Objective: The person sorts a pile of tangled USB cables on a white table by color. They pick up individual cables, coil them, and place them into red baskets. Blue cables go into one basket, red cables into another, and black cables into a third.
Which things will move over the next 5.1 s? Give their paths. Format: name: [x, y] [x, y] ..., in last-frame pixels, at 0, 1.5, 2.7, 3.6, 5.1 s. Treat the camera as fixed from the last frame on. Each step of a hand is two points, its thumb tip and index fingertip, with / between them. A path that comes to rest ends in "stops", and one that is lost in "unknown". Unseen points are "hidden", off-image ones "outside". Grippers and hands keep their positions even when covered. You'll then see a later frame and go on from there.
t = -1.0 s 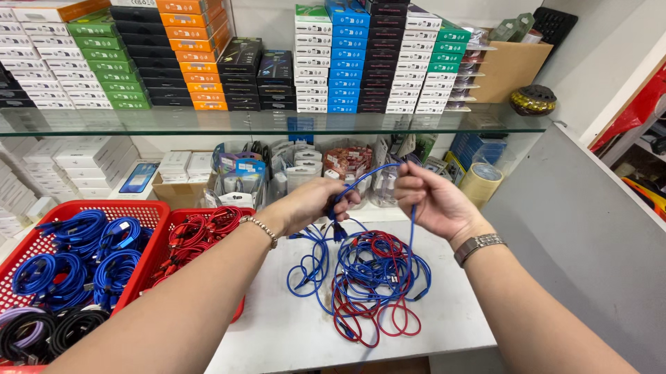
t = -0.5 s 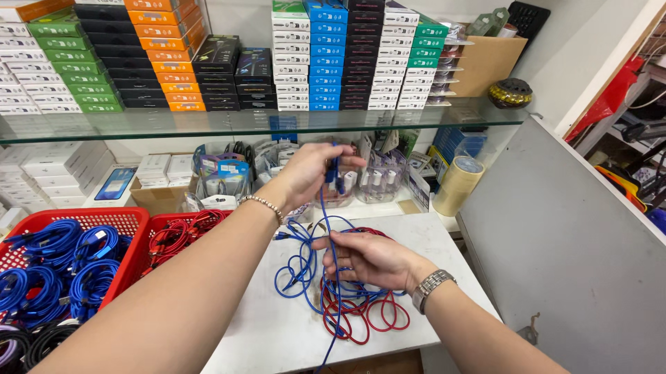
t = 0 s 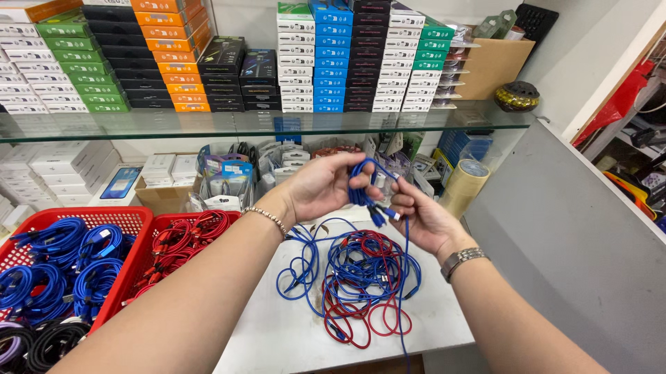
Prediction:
blue USB cable: [364, 187] [321, 217] [350, 178] [335, 225] [318, 218]
left hand: [359, 153]/[370, 172] [335, 194]/[328, 223] [342, 144]/[354, 155] [350, 200]/[352, 207] [317, 227]/[315, 222]
right hand: [403, 177]/[398, 187] [392, 193]/[381, 202] [381, 203]/[372, 208] [356, 207]/[349, 220] [334, 209]/[323, 201]

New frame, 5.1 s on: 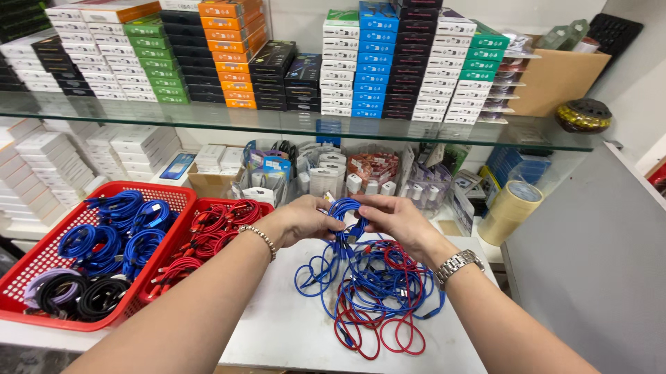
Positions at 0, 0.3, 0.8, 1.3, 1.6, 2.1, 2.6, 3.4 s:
blue USB cable: [346, 217] [290, 211] [171, 208] [172, 210] [163, 215] stops
red USB cable: [402, 288] [402, 288] [402, 288] [402, 288] [402, 288] [402, 288] [414, 264] [445, 198]
left hand: [343, 225]/[342, 221] [278, 211]/[277, 209] [153, 209]/[150, 205] [158, 209]/[152, 205] [189, 187]/[189, 183] [319, 202]/[321, 201] [371, 237]/[370, 240] [378, 193]/[375, 187]
right hand: [360, 210]/[351, 201] [303, 199]/[296, 196] [185, 197]/[183, 195] [174, 209]/[186, 199] [198, 192]/[209, 187] [364, 227]/[366, 226] [410, 268]/[412, 264] [470, 198]/[465, 191]

